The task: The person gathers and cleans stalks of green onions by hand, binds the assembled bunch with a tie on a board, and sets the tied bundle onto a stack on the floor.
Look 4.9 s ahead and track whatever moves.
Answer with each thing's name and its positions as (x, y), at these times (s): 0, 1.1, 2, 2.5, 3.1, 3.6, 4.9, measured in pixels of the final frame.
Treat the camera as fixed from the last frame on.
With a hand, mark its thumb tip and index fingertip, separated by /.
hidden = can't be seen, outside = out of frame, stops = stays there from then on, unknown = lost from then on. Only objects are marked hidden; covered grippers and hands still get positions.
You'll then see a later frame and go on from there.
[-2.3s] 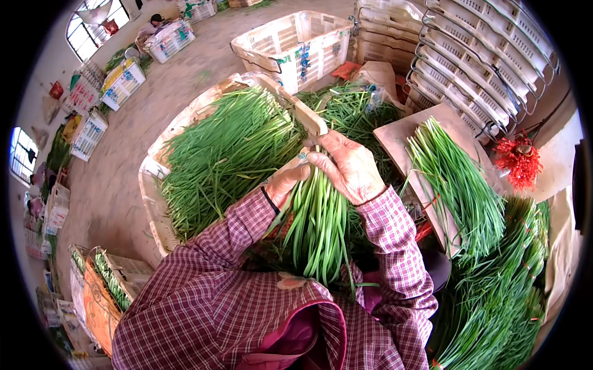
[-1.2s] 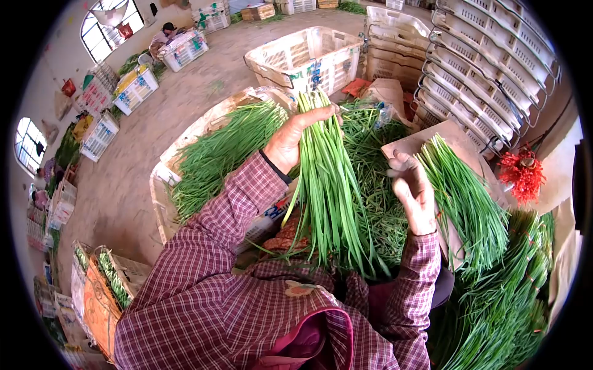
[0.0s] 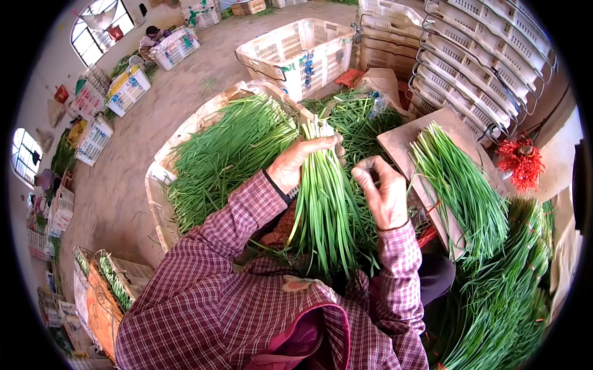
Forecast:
bunch of green onions: (324, 190) (334, 165) (336, 131) (295, 107) (311, 128) (310, 135) (286, 90)
left hand: (330, 139)/(339, 141) (346, 121)/(344, 113) (296, 51)/(304, 41) (199, 29)/(208, 15) (206, 50)/(217, 35) (203, 64)/(215, 46) (323, 108)/(320, 94)
right hand: (356, 170)/(361, 168) (326, 179)/(341, 178) (356, 184)/(378, 135) (376, 215)/(380, 213) (371, 158)/(375, 161) (371, 191)/(374, 186) (370, 185)/(373, 188)

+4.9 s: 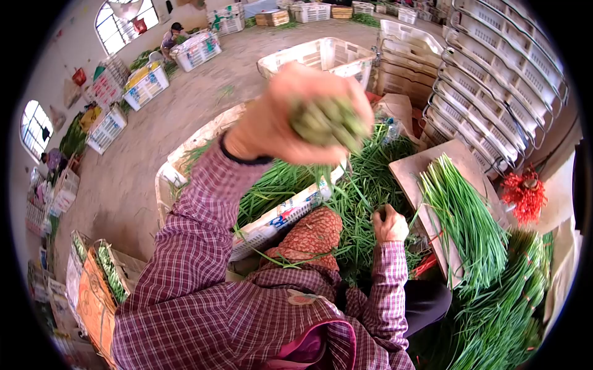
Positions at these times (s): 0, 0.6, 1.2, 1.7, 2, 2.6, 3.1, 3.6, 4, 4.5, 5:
bunch of green onions: (326, 125) (294, 212) (295, 216) (287, 211) (288, 210) (294, 207) (401, 217) (531, 218) (504, 221) (471, 190) (471, 196)
left hand: (357, 146)/(356, 134) (328, 290)/(330, 285) (327, 291)/(326, 286) (334, 289)/(345, 279) (335, 288)/(344, 277) (336, 291)/(347, 285) (434, 230)/(438, 215) (539, 265)/(558, 192) (431, 215)/(429, 202) (434, 192)/(433, 186) (418, 154)/(419, 164)
right hand: (379, 211)/(381, 214) (366, 233)/(367, 232) (336, 224)/(337, 223) (293, 209)/(299, 208) (294, 208)/(300, 209) (330, 179)/(327, 178) (350, 258)/(417, 189) (502, 255)/(547, 233) (498, 246)/(520, 217) (471, 206)/(485, 180) (476, 211)/(490, 186)

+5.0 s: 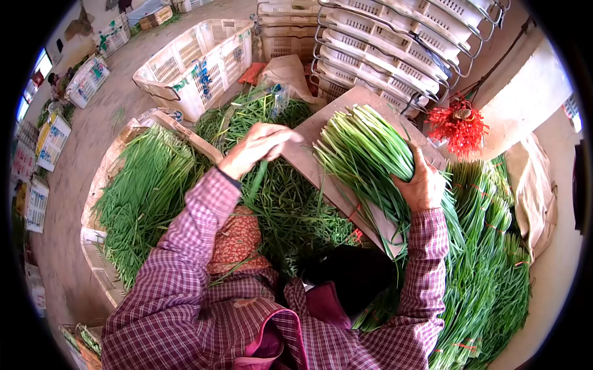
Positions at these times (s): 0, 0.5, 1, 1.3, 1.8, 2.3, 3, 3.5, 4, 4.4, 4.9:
left hand: (289, 133)/(297, 143) (322, 181)/(317, 172) (323, 175)/(317, 169) (328, 176)/(324, 172) (322, 154)/(308, 149) (326, 140)/(321, 139) (355, 132)/(354, 124) (354, 135)/(353, 126) (300, 96)/(296, 95) (354, 136)/(354, 128) (351, 132)/(349, 129)
right hand: (393, 176)/(407, 141) (376, 173)/(386, 140) (366, 173)/(381, 139) stops

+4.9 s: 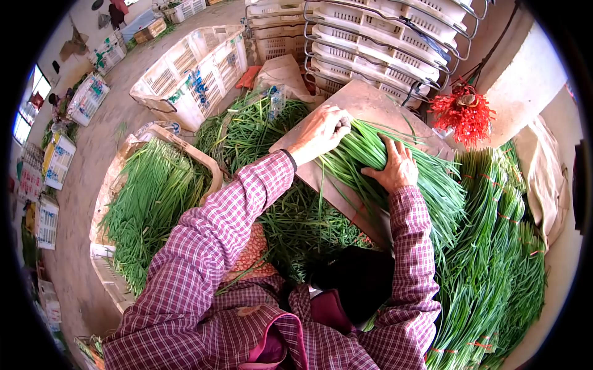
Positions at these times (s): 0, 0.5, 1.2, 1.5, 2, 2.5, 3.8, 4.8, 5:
bunch of green onions: (384, 163) (383, 162) (383, 162) (383, 162) (384, 163) (382, 161) (393, 169) (393, 173) (394, 174)
left hand: (346, 130)/(343, 127) (347, 130)/(345, 125) (347, 132)/(344, 127) (352, 137)/(350, 131) (343, 128)/(343, 127) (345, 161)/(373, 102) (349, 172)/(375, 141) stops
right hand: (366, 172)/(382, 134) (364, 172)/(382, 134) (359, 169)/(383, 133) (359, 169)/(383, 134) (359, 170)/(383, 134) (356, 174)/(378, 133) (353, 184)/(354, 170) (361, 222)/(375, 216) (364, 221)/(370, 214)

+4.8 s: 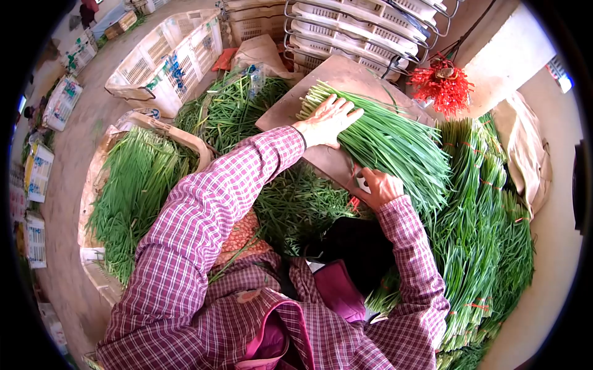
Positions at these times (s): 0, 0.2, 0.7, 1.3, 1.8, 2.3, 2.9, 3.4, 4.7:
red tie: (355, 174) (355, 171) (365, 176) (334, 156) (335, 150) (314, 166) (314, 166) (338, 151) (361, 118)
left hand: (336, 145)/(362, 109) (336, 143)/(361, 109) (341, 139)/(359, 108) (342, 137)/(359, 106) (343, 135)/(359, 106) (342, 136)/(359, 106) (343, 136)/(358, 106) (342, 139)/(359, 107) (346, 144)/(361, 104)
right hand: (354, 186)/(366, 180) (356, 185)/(361, 178) (363, 185)/(367, 181) (302, 179)/(295, 170) (293, 169)/(287, 156) (360, 163)/(356, 158) (320, 210)/(315, 197) (314, 170)/(311, 165) (368, 110)/(368, 107)

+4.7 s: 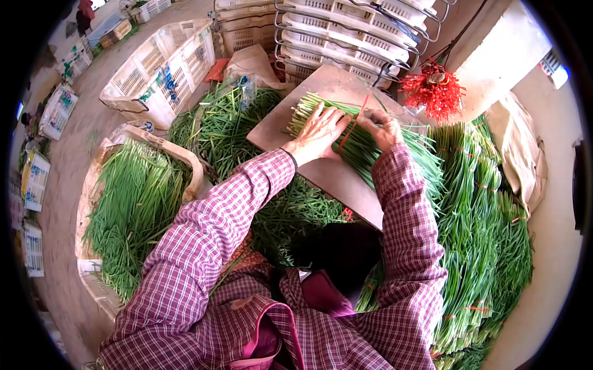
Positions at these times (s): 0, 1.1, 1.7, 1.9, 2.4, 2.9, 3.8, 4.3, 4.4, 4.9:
bunch of green onions: (366, 146) (361, 147) (361, 143) (361, 144) (361, 144) (367, 144) (379, 151) (387, 159) (389, 160) (377, 169)
red tie: (351, 129) (302, 184) (302, 184) (302, 184) (302, 184) (290, 191) (345, 136) (341, 133) (342, 139) (337, 172)
left hand: (337, 155)/(351, 115) (348, 127)/(352, 115) (259, 59)/(290, 61) (258, 74)/(253, 78) (317, 158)/(354, 115) (322, 148)/(347, 114) (352, 94)/(341, 90) (357, 117)/(339, 108) (359, 116)/(343, 112) (346, 142)/(344, 139)
right hand: (358, 120)/(358, 117) (339, 135)/(365, 90) (337, 161)/(349, 118) (337, 161)/(349, 118) (337, 160)/(354, 118) (307, 180)/(302, 176) (350, 125)/(355, 123) (353, 130)/(356, 129) (352, 136)/(356, 135) (344, 159)/(351, 152)

